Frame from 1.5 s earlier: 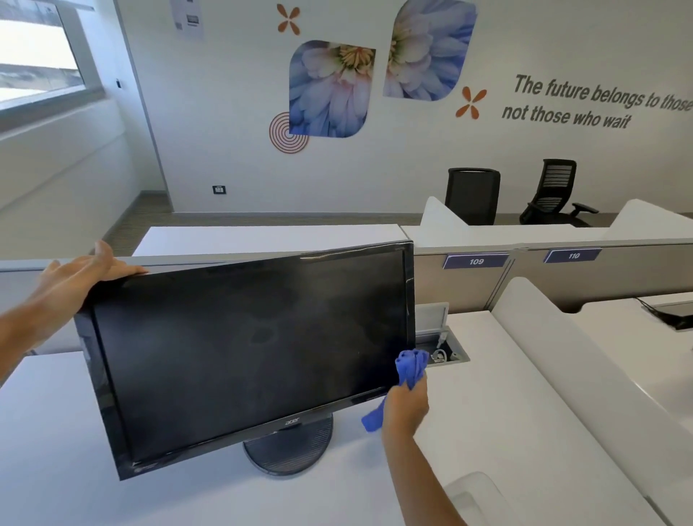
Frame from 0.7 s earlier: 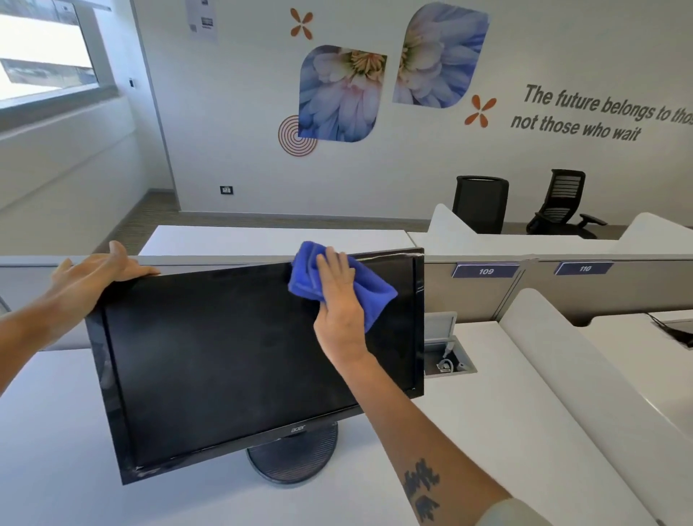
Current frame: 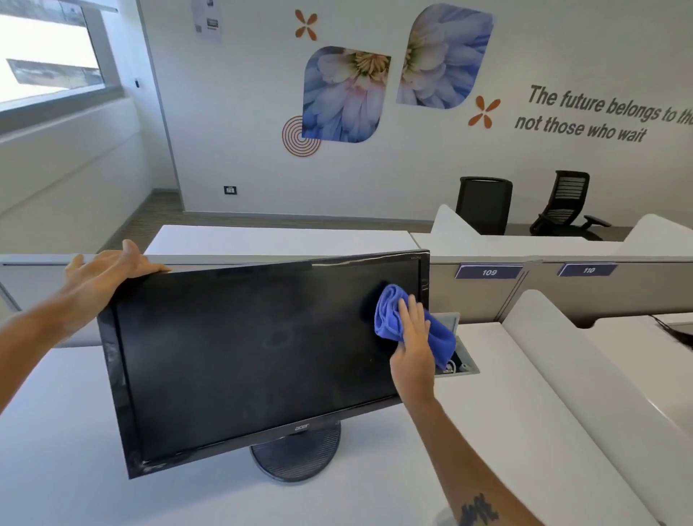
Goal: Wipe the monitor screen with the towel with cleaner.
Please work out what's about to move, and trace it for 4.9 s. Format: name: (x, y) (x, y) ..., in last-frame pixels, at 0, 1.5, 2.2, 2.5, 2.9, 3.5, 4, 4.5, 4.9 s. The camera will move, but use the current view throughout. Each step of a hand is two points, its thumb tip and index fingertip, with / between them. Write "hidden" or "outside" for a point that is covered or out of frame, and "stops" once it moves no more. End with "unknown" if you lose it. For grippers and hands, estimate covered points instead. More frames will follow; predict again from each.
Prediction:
blue microfiber towel: (412, 325) (353, 452) (402, 440) (411, 465) (396, 465) (405, 338) (243, 349) (247, 350) (329, 318)
left hand: (130, 237)/(174, 268) (350, 441)/(343, 442) (410, 462)/(409, 438) (395, 508)/(418, 491) (368, 514)/(408, 487) (196, 262)/(210, 270) (189, 251)/(206, 269) (189, 247)/(207, 263) (189, 254)/(206, 263)
right hand: (406, 340)/(408, 305) (369, 413)/(357, 397) (410, 432)/(377, 434) (448, 423)/(382, 431) (398, 433)/(374, 449) (409, 325)/(432, 308) (247, 362)/(208, 343) (238, 387)/(214, 345) (328, 341)/(318, 296)

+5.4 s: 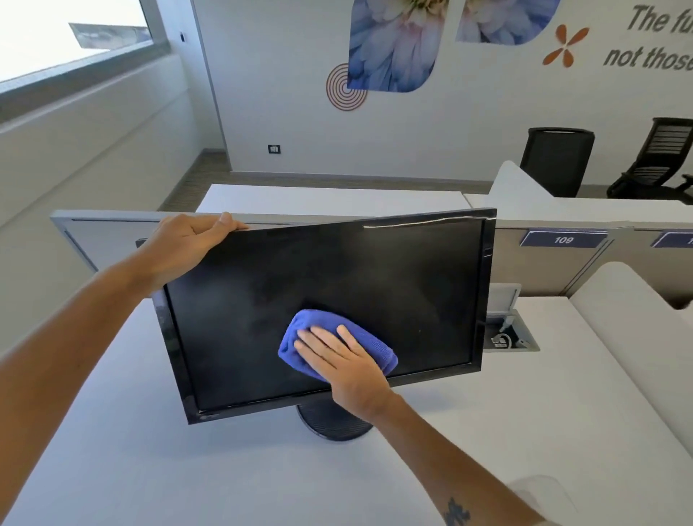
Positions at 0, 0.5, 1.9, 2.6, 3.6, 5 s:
blue microfiber towel: (336, 345) (343, 287) (253, 393) (320, 405) (198, 428) (439, 380)
left hand: (229, 213)/(247, 224) (231, 208)/(252, 224) (224, 209)/(246, 228) (227, 221)/(233, 240) (231, 227)/(238, 239) (235, 224)/(245, 229)
right hand: (336, 365)/(303, 337) (332, 297)/(333, 255) (258, 422)/(223, 394) (347, 430)/(312, 394) (208, 454)/(195, 420) (456, 406)/(438, 382)

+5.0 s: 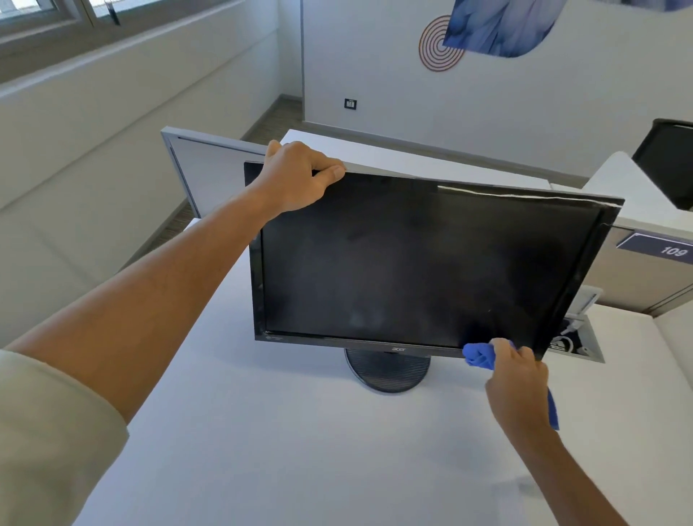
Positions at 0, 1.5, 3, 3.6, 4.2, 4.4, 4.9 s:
blue microfiber towel: (496, 361) (391, 351) (378, 351) (516, 359) (523, 360) (522, 363) (510, 363)
right hand: (508, 390)/(495, 362) (392, 367)/(388, 343) (389, 371)/(378, 353) (520, 370)/(522, 349) (526, 373)/(532, 347) (528, 383)/(532, 354) (519, 375)/(517, 351)

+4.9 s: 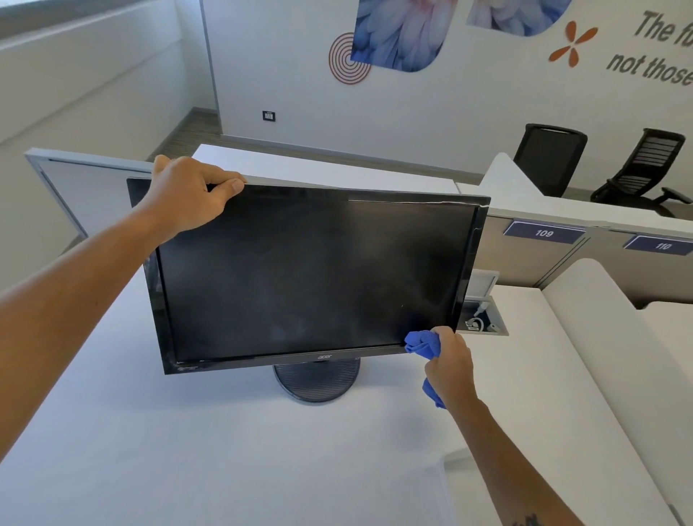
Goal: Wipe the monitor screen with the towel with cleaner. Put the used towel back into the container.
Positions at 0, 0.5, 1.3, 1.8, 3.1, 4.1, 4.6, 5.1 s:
blue microfiber towel: (427, 351) (340, 357) (185, 372) (166, 374) (299, 423) (505, 520) outside outside
left hand: (235, 174)/(240, 172) (233, 174)/(238, 176) (227, 175)/(236, 181) (227, 178)/(234, 182) (263, 287)/(260, 261) outside/(499, 513) outside outside
right hand: (436, 361)/(431, 339) (363, 376)/(350, 354) (198, 397)/(192, 365) (187, 390)/(177, 361) (309, 390)/(294, 396) (494, 488)/(493, 440) (506, 516)/(490, 484) (489, 510)/(475, 492)

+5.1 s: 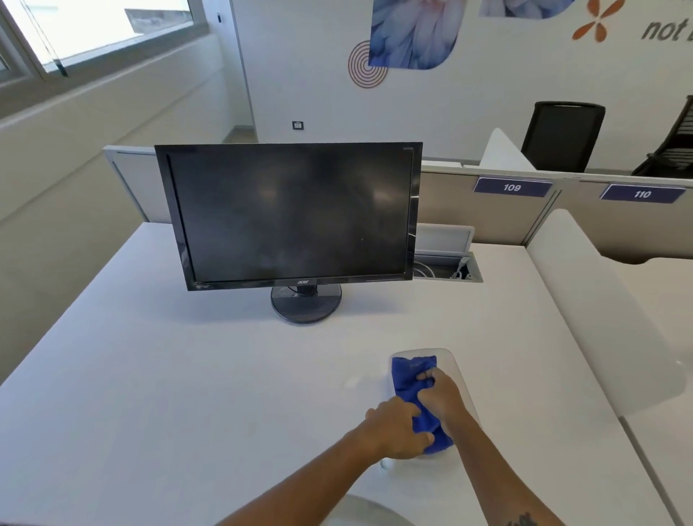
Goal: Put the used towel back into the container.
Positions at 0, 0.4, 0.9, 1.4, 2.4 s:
small cleaner spray bottle: (387, 464) (387, 464) (387, 464) (387, 465) (461, 424)
left hand: (428, 433)/(413, 431) (417, 421)/(411, 402) (351, 415)/(336, 377) (314, 438)/(299, 402) (311, 438)/(299, 402)
right hand: (427, 392)/(419, 382) (421, 392)/(422, 377) (374, 440)/(384, 415) (389, 472)/(385, 456) (462, 426)/(467, 417)

